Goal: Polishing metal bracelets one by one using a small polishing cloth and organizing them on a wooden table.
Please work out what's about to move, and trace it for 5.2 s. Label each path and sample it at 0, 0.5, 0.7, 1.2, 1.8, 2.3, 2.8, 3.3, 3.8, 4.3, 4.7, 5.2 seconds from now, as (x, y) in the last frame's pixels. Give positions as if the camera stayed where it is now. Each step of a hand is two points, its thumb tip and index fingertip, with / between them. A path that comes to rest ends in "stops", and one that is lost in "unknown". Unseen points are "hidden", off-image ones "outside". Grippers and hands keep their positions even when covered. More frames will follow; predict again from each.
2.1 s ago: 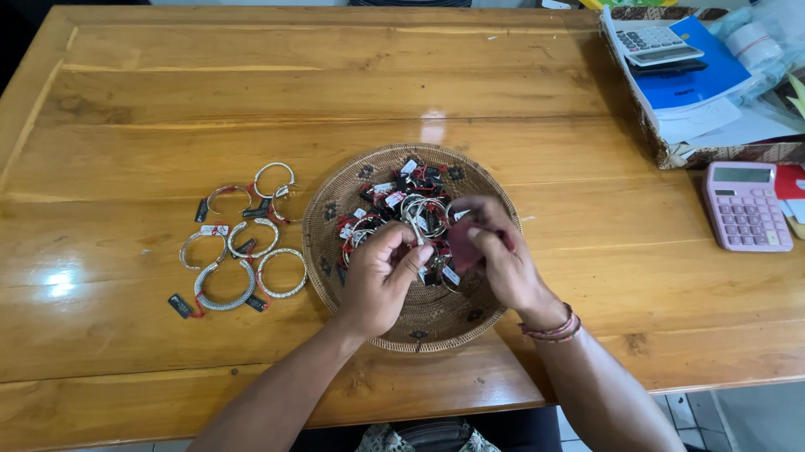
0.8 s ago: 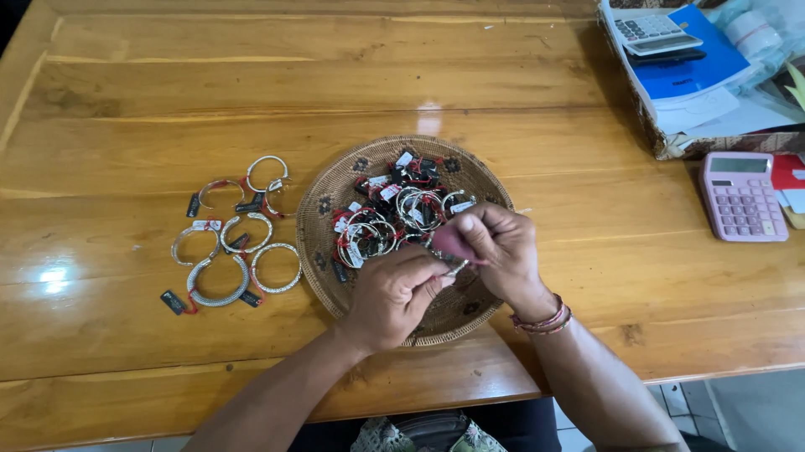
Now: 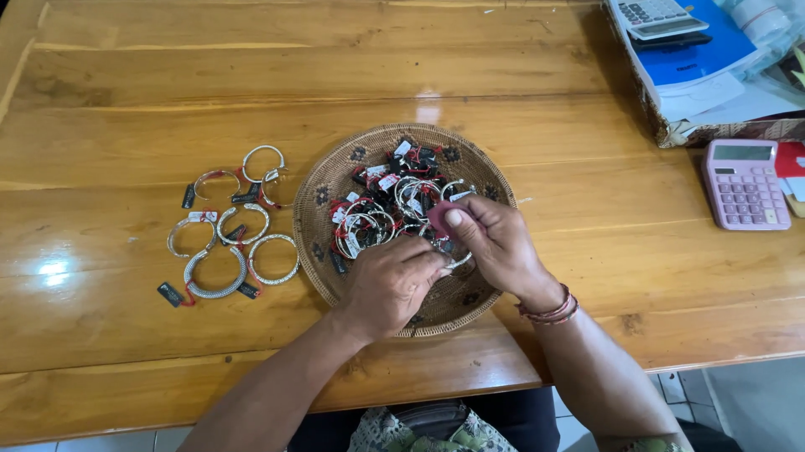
maroon polishing cloth: (441, 218) (444, 209) (434, 218) (442, 218) (459, 243) (450, 237) (450, 220) (458, 242) (453, 231) (444, 223) (444, 228) (456, 233)
silver bracelet with tag: (447, 249) (433, 238) (426, 244) (430, 243) (439, 250) (441, 247) (436, 243) (438, 245) (429, 240) (429, 243) (429, 246) (437, 251)
left hand: (441, 264)/(442, 269) (431, 245)/(435, 243) (425, 244)/(425, 243) (430, 247)/(433, 248) (444, 268)/(447, 271) (442, 266)/(448, 265) (439, 269)/(435, 272) (440, 272)/(434, 274) (432, 257)/(430, 262) (438, 262)/(430, 268) (434, 264)/(430, 273) (441, 270)/(442, 276)
right hand: (446, 207)/(439, 218) (466, 209)/(466, 190) (434, 233)/(438, 221) (439, 234)/(444, 247) (456, 243)/(448, 228) (452, 221)/(450, 227) (448, 217)/(458, 229) (458, 201)/(445, 245) (452, 216)/(439, 239) (447, 226)/(454, 222) (445, 224)/(443, 223) (453, 212)/(445, 248)

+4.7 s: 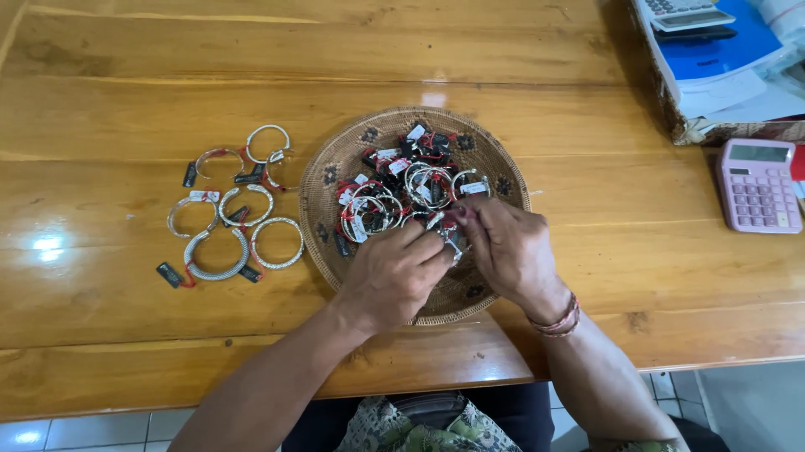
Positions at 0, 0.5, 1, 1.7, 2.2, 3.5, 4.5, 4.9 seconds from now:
maroon polishing cloth: (458, 217) (470, 222) (459, 227) (454, 246) (456, 246) (458, 259) (475, 265) (455, 256)
silver bracelet with tag: (441, 235) (449, 241) (426, 222) (423, 227) (436, 230) (450, 226) (434, 219) (449, 234)
left hand: (447, 254)/(441, 263) (453, 260)/(454, 266) (441, 237)/(439, 239) (438, 242)/(430, 241) (443, 255)/(435, 255) (450, 257)/(450, 265) (438, 239)/(443, 241) (449, 259)/(445, 276)
right hand: (460, 213)/(457, 212) (468, 201)/(458, 238) (449, 211)/(439, 236) (437, 224)/(437, 225) (446, 225)/(447, 213) (454, 239)/(452, 247) (483, 241)/(480, 231) (446, 241)/(446, 215)

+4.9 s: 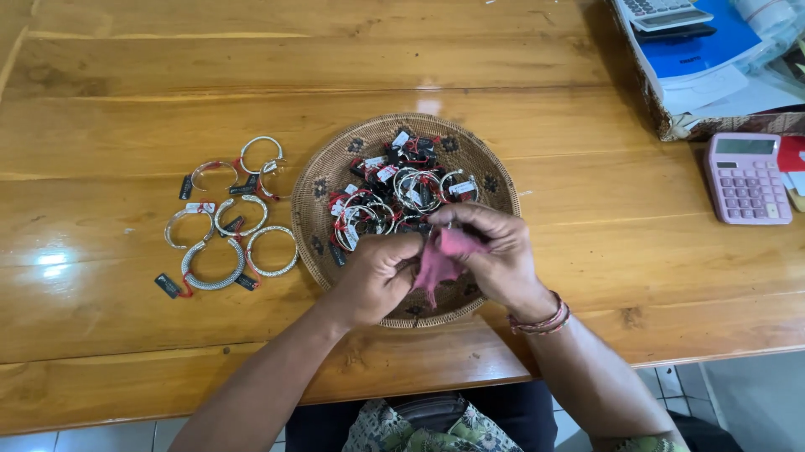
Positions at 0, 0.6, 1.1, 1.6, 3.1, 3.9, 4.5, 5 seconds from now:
maroon polishing cloth: (441, 256) (452, 258) (454, 244) (443, 226) (442, 229) (444, 226) (464, 227) (432, 234)
left hand: (436, 259)/(432, 276) (433, 266)/(429, 283) (433, 263)/(431, 271) (437, 250)/(440, 249) (427, 244)/(432, 235) (432, 253)/(439, 253) (430, 247)/(434, 245) (438, 247)/(436, 248)
right hand: (432, 242)/(431, 217) (449, 234)/(433, 222) (458, 204)/(441, 216) (440, 209)/(431, 222) (436, 222)/(438, 240) (432, 224)/(437, 245) (469, 217)/(445, 206) (441, 223)/(435, 220)

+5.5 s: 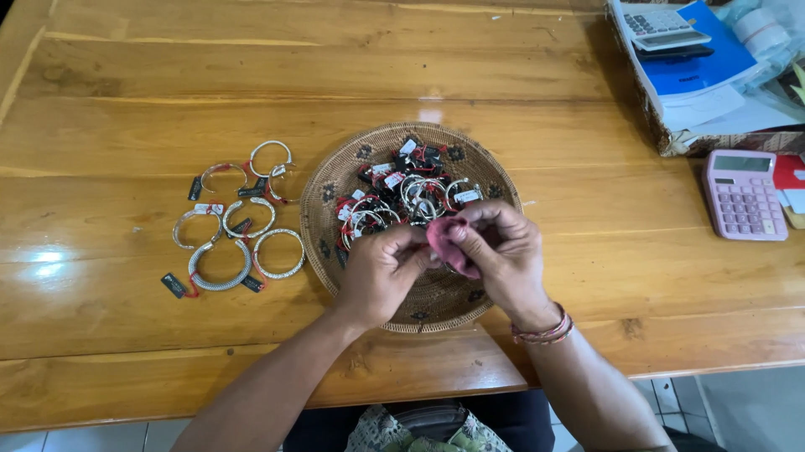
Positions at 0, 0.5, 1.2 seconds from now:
maroon polishing cloth: (452, 245) (441, 253) (441, 257)
left hand: (440, 250)/(441, 247) (433, 263)/(437, 277) (436, 264)/(425, 286)
right hand: (452, 228)/(455, 225) (442, 223)/(445, 249) (446, 234)/(440, 246)

